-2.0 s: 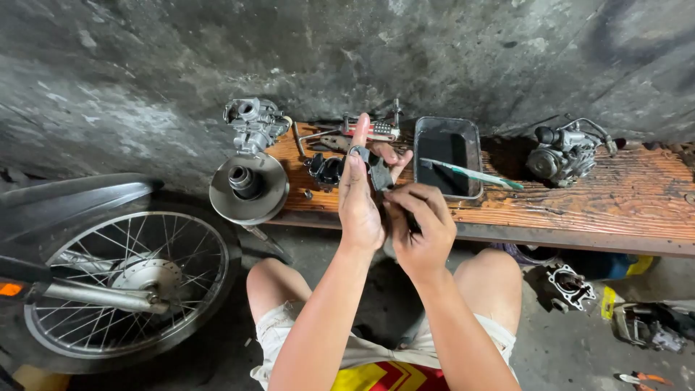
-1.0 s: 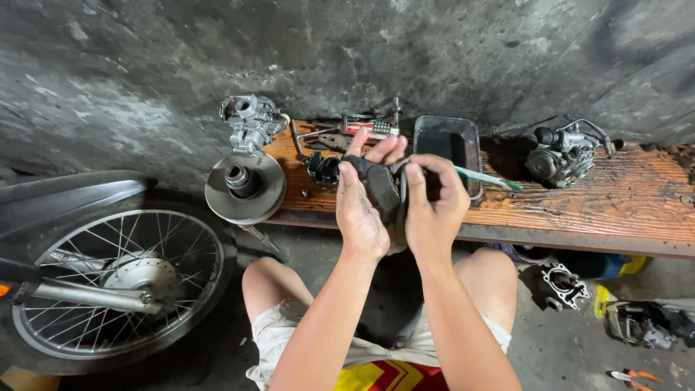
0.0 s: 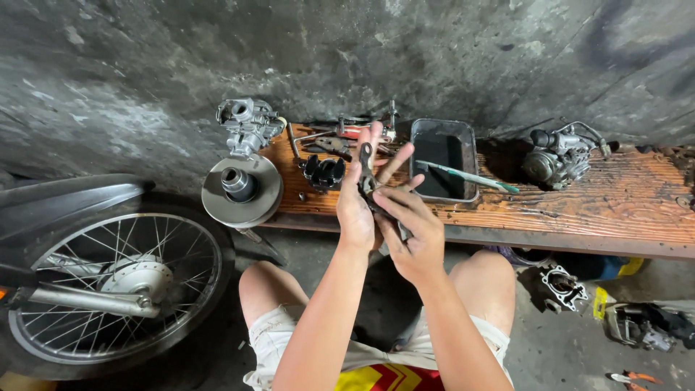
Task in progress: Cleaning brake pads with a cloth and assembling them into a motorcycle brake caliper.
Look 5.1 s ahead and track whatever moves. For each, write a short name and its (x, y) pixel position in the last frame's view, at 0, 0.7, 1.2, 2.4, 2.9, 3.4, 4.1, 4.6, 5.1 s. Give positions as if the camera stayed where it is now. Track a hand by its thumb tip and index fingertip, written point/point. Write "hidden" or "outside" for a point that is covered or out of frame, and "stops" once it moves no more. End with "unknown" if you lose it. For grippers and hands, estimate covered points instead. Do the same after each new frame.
long brake pad with eyelet arm: (367, 179) (365, 188) (366, 177) (372, 164) (370, 179) (392, 195) (403, 159) (396, 165) (393, 169)
dirty gray cloth: (389, 212) (368, 175) (373, 205) (374, 185) (401, 167) (435, 161) (459, 144) (461, 132) (457, 134)
left hand: (358, 163)/(364, 127) (338, 165)/(367, 133) (323, 165)/(369, 132) (353, 153)/(375, 131) (359, 175)/(373, 146) (423, 208)/(411, 167) (411, 151)/(426, 126) (400, 153)/(415, 134) (395, 154)/(405, 137)
right hand: (377, 210)/(376, 197) (375, 172)/(362, 164) (371, 211)/(365, 207) (401, 162)/(406, 157) (410, 151)/(407, 137) (461, 137)/(453, 116) (461, 137)/(453, 122) (445, 113)/(437, 139) (441, 126)/(432, 138)

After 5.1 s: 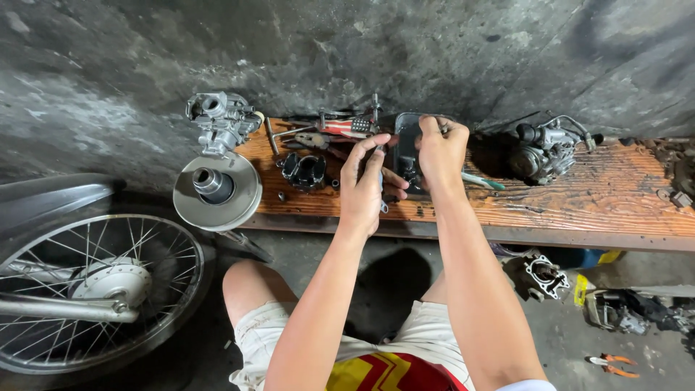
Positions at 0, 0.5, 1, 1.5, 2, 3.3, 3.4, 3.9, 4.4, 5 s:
long brake pad with eyelet arm: (376, 168) (381, 174) (367, 171) (358, 183) (354, 175) (342, 175) (345, 176) (347, 178) (359, 194) (354, 179)
dirty gray cloth: (442, 129) (451, 124) (409, 146) (369, 164) (354, 201) (354, 201) (358, 201) (375, 200) (385, 220) (364, 190)
left hand: (378, 152)/(388, 134) (386, 166)/(391, 147) (370, 166)/(363, 141) (344, 171)/(345, 145) (308, 173)/(358, 141) (337, 164)/(337, 132) (341, 166)/(339, 133) (339, 169)/(342, 135) (351, 174)/(348, 141) (351, 175)/(361, 141)
right hand: (426, 121)/(417, 133) (433, 105)/(433, 130) (396, 150)/(414, 132) (364, 167)/(360, 156) (359, 211)/(345, 215) (368, 217)/(357, 235) (370, 220)/(362, 239) (381, 204)/(387, 178) (364, 216)/(370, 217) (361, 185)/(354, 181)

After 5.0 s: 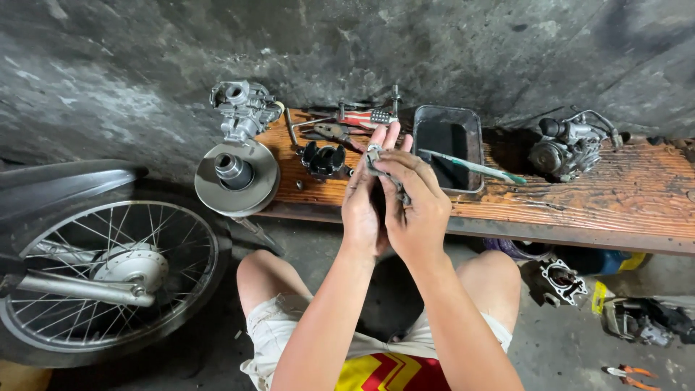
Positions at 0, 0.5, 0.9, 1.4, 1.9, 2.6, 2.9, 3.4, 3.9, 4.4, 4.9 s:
long brake pad with eyelet arm: (375, 165) (378, 170) (356, 144) (334, 167) (346, 211) (327, 211) (323, 203) (327, 201) (338, 196) stops
dirty gray cloth: (386, 174) (405, 159) (376, 190) (395, 226) (397, 243) (389, 230) (379, 219) (388, 220) (452, 229) (449, 229) (446, 227)
left hand: (372, 161)/(382, 129) (376, 164)/(385, 145) (352, 141)/(362, 109) (318, 153)/(333, 123) (329, 215)/(330, 195) (317, 215)/(318, 200) (314, 214)/(314, 199) (315, 216)/(312, 198) (383, 198)/(389, 176) (383, 189)/(389, 186) (386, 190)/(389, 182)
right hand: (382, 169)/(375, 165) (398, 144)/(399, 141) (371, 195)/(367, 195) (394, 208)/(381, 205) (384, 222)/(383, 231) (365, 221)/(372, 209) (360, 215)/(369, 204) (362, 216)/(370, 203) (479, 204)/(454, 217) (475, 206)/(450, 221) (473, 202)/(447, 216)

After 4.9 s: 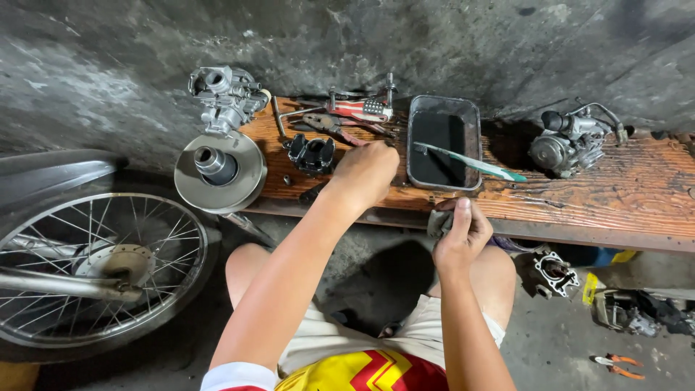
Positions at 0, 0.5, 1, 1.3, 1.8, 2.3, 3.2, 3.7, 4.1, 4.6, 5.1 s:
short oval brake pad: (397, 175) (397, 167) (405, 177) (414, 143) (406, 161) (402, 150) (401, 158) (396, 148) (394, 140) (384, 152) (384, 147)
dirty gray cloth: (440, 223) (442, 202) (428, 153) (403, 171) (424, 156) (433, 136) (430, 151) (422, 201) (387, 174) (412, 206) (395, 183)
left hand: (379, 183)/(383, 175) (407, 175)/(397, 168) (396, 148)/(417, 136) (378, 142)/(407, 130) (405, 162)/(407, 125) (397, 165)/(398, 130) (399, 170)/(395, 133) (347, 161)/(385, 121) (335, 169)/(377, 122) (384, 164)/(375, 124) (378, 160)/(374, 124)
right hand: (469, 197)/(441, 212) (460, 206)/(447, 172) (418, 161)/(420, 148) (398, 182)/(390, 175) (425, 162)/(438, 152) (441, 115)/(452, 108) (420, 143)/(422, 134) (397, 193)/(398, 186) (381, 180)/(378, 170) (409, 195)/(397, 189) (405, 181)/(398, 164)

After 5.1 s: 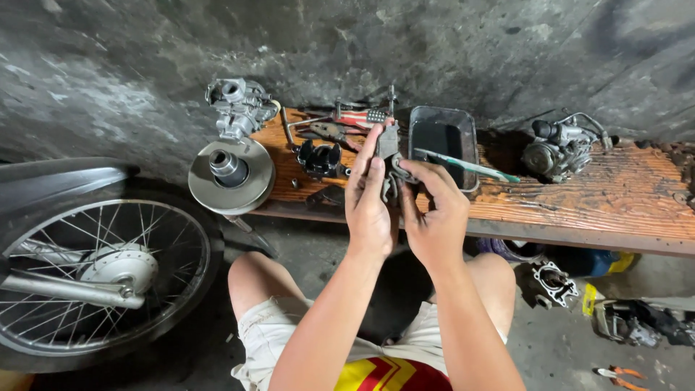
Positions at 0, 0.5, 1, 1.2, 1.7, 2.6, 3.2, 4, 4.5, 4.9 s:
short oval brake pad: (388, 147) (389, 158) (388, 164) (392, 178) (385, 169) (372, 165) (379, 178) (364, 176) (357, 166) (347, 171)
dirty gray cloth: (397, 180) (422, 170) (398, 182) (402, 186) (399, 185) (399, 215) (392, 168) (372, 166) (376, 189) (394, 220)
left hand: (382, 158)/(378, 126) (374, 163)/(375, 135) (379, 162)/(391, 134) (384, 158)/(392, 128) (368, 157)/(400, 129) (339, 147)/(376, 128) (362, 157)/(383, 124) (337, 152)/(388, 127) (332, 152)/(363, 118) (312, 154)/(342, 125)
right hand: (407, 179)/(401, 162) (442, 167)/(439, 140) (388, 179)/(400, 166) (391, 181)/(400, 172) (393, 178)/(399, 167) (396, 200)/(396, 193) (387, 184)/(381, 181) (378, 185)/(367, 184) (387, 207)/(377, 204) (406, 211)/(404, 202)

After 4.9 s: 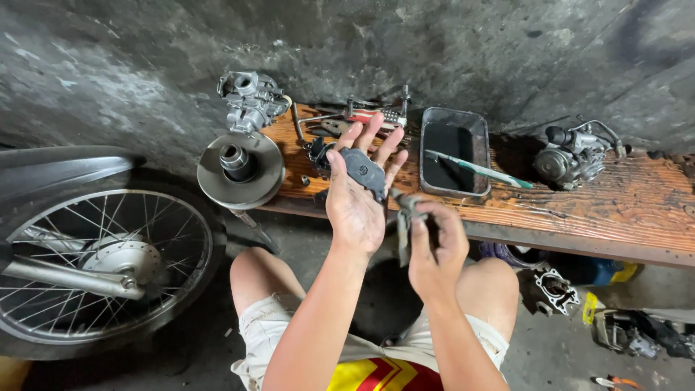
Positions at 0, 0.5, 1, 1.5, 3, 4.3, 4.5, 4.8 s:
short oval brake pad: (364, 172) (373, 186) (316, 201) (293, 205) (347, 196) hidden hidden hidden
dirty gray cloth: (407, 223) (399, 213) (401, 123) (385, 92) stops
left hand: (329, 153)/(360, 125) (336, 172)/(368, 166) (271, 191)/(300, 178) (270, 196)/(283, 184) (324, 201)/(327, 190) (361, 172)/(359, 155) (389, 126)/(380, 84) (373, 122)/(374, 74)
right hand: (419, 214)/(418, 205) (403, 196)/(416, 190) (397, 126)/(424, 127) (366, 115)/(363, 107) (366, 209)/(374, 201) (394, 156)/(398, 132) (410, 119)/(413, 107) (427, 121)/(422, 117)

